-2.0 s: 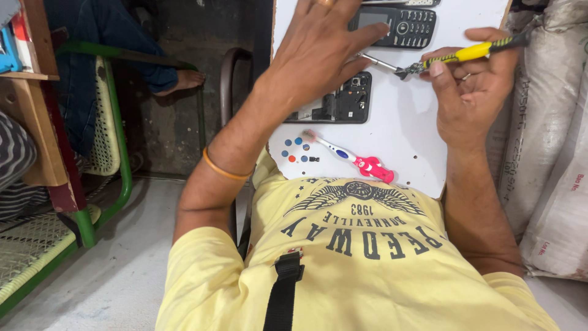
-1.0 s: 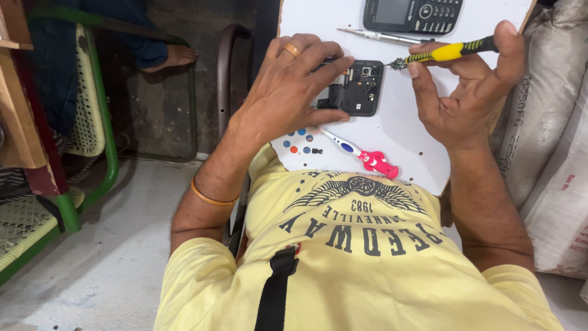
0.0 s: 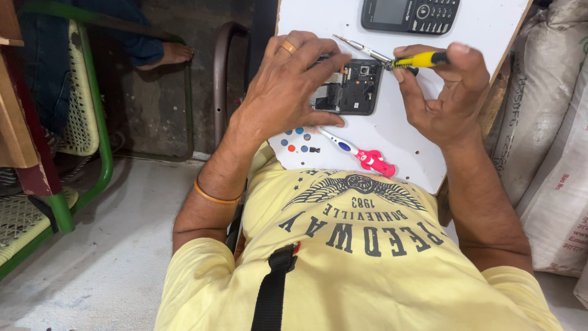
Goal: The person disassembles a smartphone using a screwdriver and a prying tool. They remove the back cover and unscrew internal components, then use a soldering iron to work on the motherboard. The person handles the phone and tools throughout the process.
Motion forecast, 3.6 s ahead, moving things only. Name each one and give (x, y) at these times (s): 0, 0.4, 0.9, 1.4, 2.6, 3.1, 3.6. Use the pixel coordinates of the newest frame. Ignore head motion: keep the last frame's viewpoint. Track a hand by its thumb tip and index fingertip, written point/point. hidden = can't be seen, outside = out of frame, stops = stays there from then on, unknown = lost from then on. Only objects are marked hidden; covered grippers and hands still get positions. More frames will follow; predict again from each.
yellow and black screwdriver: (421, 61) (417, 50) (426, 35) (424, 43) (407, 49) (413, 41) (434, 36)
opened black smartphone: (329, 86) (313, 87) (327, 81) (327, 87) (326, 86) (325, 94) (334, 88)
left hand: (336, 127)/(348, 59) (330, 129)/(328, 39) (351, 114)/(346, 54) (297, 122)/(264, 54) (308, 140)/(249, 49) (308, 134)/(280, 67) (339, 127)/(327, 63)
right hand: (396, 68)/(454, 42) (394, 62)/(464, 32) (406, 52)/(472, 24) (406, 50)/(468, 18) (381, 52)/(432, 29) (385, 50)/(446, 15) (396, 49)/(475, 12)

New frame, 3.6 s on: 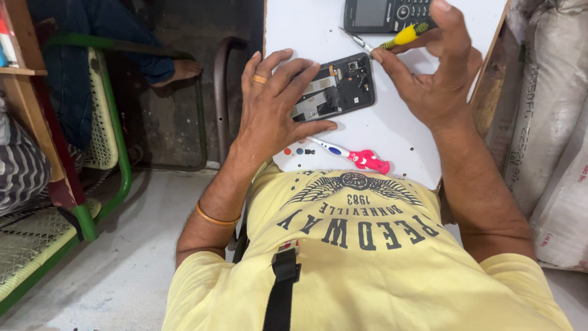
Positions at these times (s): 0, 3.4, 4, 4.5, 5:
yellow and black screwdriver: (405, 36) (463, 24) (436, 27) (416, 30) (396, 44)
right hand: (375, 50)/(435, 11) (423, 47)/outside (405, 46)/(488, 2) (390, 48)/(454, 1) (378, 52)/(428, 23)

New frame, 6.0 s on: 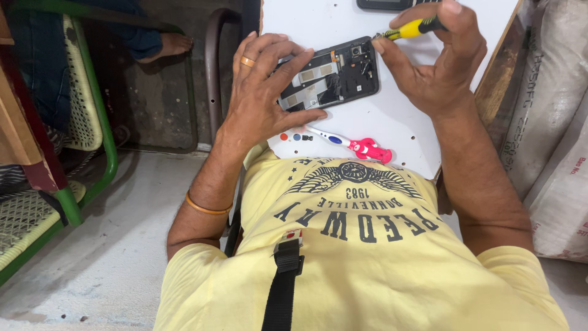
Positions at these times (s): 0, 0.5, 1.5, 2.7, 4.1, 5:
yellow and black screwdriver: (411, 29) (410, 20) (435, 18) (441, 17) (432, 18) (414, 25)
left hand: (322, 120)/(310, 57) (322, 121)/(311, 61) (322, 121)/(312, 61) (326, 109)/(319, 68) stops
right hand: (377, 40)/(441, 4) (378, 32)/outside (406, 36)/outside (414, 31)/outside (395, 27)/outside (391, 33)/outside

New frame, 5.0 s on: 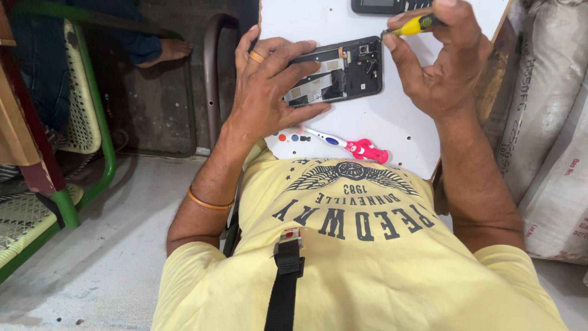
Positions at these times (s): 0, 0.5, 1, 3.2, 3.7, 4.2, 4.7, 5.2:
yellow and black screwdriver: (413, 26) (426, 25) (417, 25) (422, 68) (416, 52) (418, 42) (434, 30) (428, 32)
opened black smartphone: (329, 73) (331, 73) (329, 74) (331, 92) (331, 92) (328, 94) (332, 84) (333, 77)
right hand: (390, 33)/(438, 0) (407, 28)/(450, 0) (395, 37)/(445, 8) (407, 72)/(451, 48) (398, 56)/(447, 30) (400, 47)/(456, 12) (416, 35)/outside (411, 40)/(461, 2)

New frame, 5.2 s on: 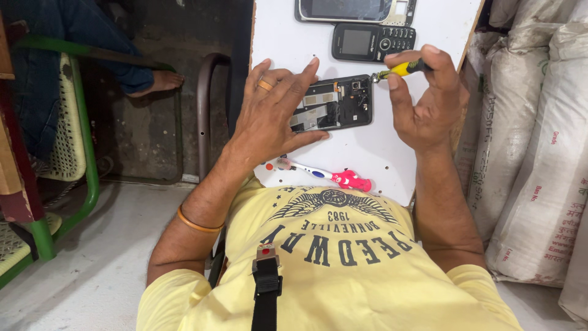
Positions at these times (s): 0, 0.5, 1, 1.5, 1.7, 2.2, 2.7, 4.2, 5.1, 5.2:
yellow and black screwdriver: (401, 69) (402, 66) (393, 65) (418, 66) (427, 63) (414, 68) (401, 75) (405, 74) (409, 75) (411, 73)
right hand: (388, 75)/(426, 47) (391, 73)/(426, 39) (384, 76)/(406, 50) (407, 73)/(451, 35) (414, 73)/(466, 38) (403, 75)/(447, 41) (394, 84)/(419, 61) (383, 80)/(429, 50) (385, 84)/(432, 63) (382, 86)/(423, 67)

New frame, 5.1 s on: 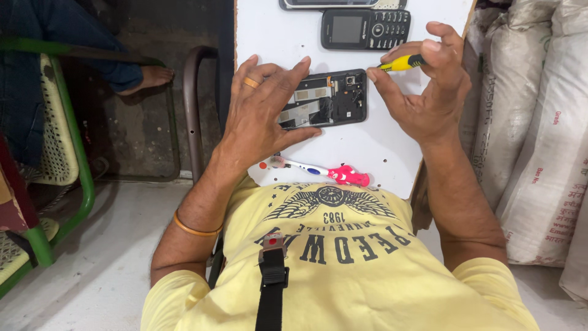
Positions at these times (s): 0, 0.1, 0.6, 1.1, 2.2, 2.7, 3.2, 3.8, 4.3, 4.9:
yellow and black screwdriver: (401, 63) (403, 60) (404, 61) (402, 64) (420, 60) (412, 64) (393, 74) (401, 77) (403, 70) (395, 70)
right hand: (376, 73)/(424, 49) (373, 75)/(415, 55) (383, 71)/(424, 54) (369, 79)/(409, 56) (387, 73)/(457, 35) (383, 75)/(443, 47) (370, 81)/(406, 67) (377, 79)/(420, 64) (379, 76)/(427, 55) (372, 81)/(414, 59)

